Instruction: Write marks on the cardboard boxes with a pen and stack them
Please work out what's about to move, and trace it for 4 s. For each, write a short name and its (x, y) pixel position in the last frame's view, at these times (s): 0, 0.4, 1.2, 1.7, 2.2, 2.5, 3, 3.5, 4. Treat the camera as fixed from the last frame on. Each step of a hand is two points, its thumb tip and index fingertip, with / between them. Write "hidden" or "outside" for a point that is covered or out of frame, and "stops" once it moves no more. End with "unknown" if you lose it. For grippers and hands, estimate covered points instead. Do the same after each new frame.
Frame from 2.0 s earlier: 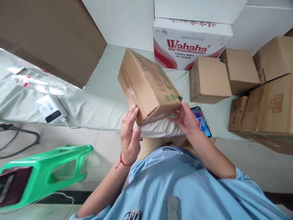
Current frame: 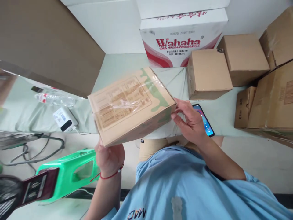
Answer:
coconut-print cardboard box marked 2422: (132, 106) (130, 104) (145, 97) (138, 97) (155, 92) (161, 96) (131, 100) (128, 102) (133, 101)
left hand: (104, 138)/(112, 127) (125, 127)/(128, 122) (115, 128)/(126, 129) (103, 132)/(118, 131) (112, 152)/(135, 119) (144, 147)/(151, 127) (121, 131)/(125, 130) unknown
right hand: (173, 116)/(167, 98) (166, 123)/(164, 111) (170, 128)/(168, 109) (163, 139)/(150, 125) (186, 121)/(193, 101) (196, 130)/(196, 123) (160, 132)/(141, 110) (113, 149)/(113, 151) (134, 141)/(121, 143)

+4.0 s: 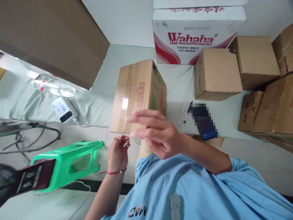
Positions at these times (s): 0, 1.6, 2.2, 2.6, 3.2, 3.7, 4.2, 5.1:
coconut-print cardboard box marked 2422: (138, 97) (161, 116) (166, 119) stops
pen with black grip: (189, 110) hidden (228, 78) (161, 78) (160, 85) (167, 81) (166, 81) (162, 82)
left hand: (124, 135)/(125, 137) (151, 124)/(141, 104) (154, 129)/(143, 110) (169, 134)/(170, 119) stops
right hand: (144, 138)/(131, 139) (185, 108)/(185, 111) (212, 77)/(211, 76) (146, 86)/(151, 87) (148, 88)/(150, 91) (153, 81)/(157, 86) (155, 83)/(156, 87) (148, 82)/(151, 86)

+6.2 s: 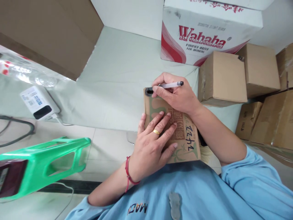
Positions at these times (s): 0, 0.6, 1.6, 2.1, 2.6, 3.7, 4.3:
coconut-print cardboard box marked 2422: (172, 125) (172, 124) (170, 120) (172, 120) (155, 108) (171, 119) (163, 117)
pen with black grip: (168, 86) (176, 80) hidden hidden hidden hidden (189, 122)
black smartphone: hidden hidden (203, 124) (204, 124) (200, 118) (230, 133) (208, 125)
left hand: (176, 142)/(177, 126) (176, 142)/(176, 125) (174, 139)/(178, 123) (175, 138)/(178, 122) (172, 135)/(179, 123) (149, 134)/(142, 117) (155, 145)/(149, 130)
right hand: (151, 87)/(153, 90) (162, 78)/(161, 80) (199, 132)/(213, 122) (197, 134)/(210, 125) (174, 137)/(204, 112) (210, 141)/(239, 132) (202, 132)/(215, 124)

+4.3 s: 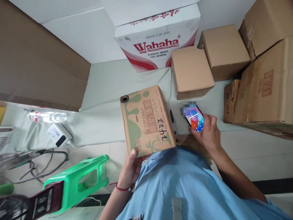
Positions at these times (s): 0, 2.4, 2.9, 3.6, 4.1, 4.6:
coconut-print cardboard box marked 2422: (147, 121) (79, 93) stops
coconut-print cardboard box: (269, 87) outside (210, 106) (137, 114) (132, 116) (143, 111)
left hand: (135, 148)/(138, 135) (268, 120)/(239, 94) unknown
right hand: (191, 126)/(202, 114) outside unknown

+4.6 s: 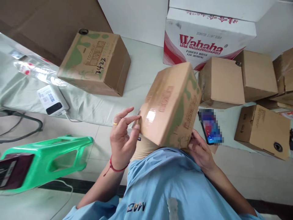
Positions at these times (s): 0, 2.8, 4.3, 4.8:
coconut-print cardboard box: (170, 106) (158, 102) (167, 112) (174, 113)
right hand: (188, 143)/(186, 127) (172, 152)/(159, 149) (199, 139)/(204, 113) (188, 124)/(188, 115)

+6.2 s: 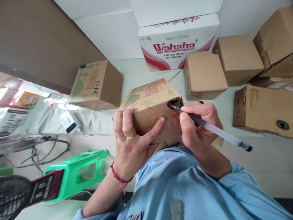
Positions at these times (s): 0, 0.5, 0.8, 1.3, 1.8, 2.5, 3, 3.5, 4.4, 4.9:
pen with black grip: (212, 127) (208, 129) (212, 130) (218, 127) (216, 125) (198, 131) (203, 130) (211, 123) hidden hidden
black smartphone: (202, 116) (202, 116) (202, 116) (202, 116) (202, 116) (202, 116) (202, 116) (202, 116) (200, 115) (208, 123)
left hand: (157, 136)/(165, 122) (156, 135)/(165, 120) (155, 133)/(165, 119) (155, 133)/(166, 117) (156, 133)/(164, 119) (154, 133)/(164, 118) (156, 133)/(165, 118) (152, 133)/(163, 118) (152, 131)/(167, 114) (152, 131)/(163, 115)
right hand: (182, 114)/(180, 112) (178, 114)/(177, 114) (181, 116)/(181, 115) (192, 111)/(190, 111) (192, 110)/(191, 110) (175, 116)/(175, 111) (180, 113)/(182, 108) (198, 114)/(198, 106) (197, 124)/(210, 116) (202, 132)/(213, 119)

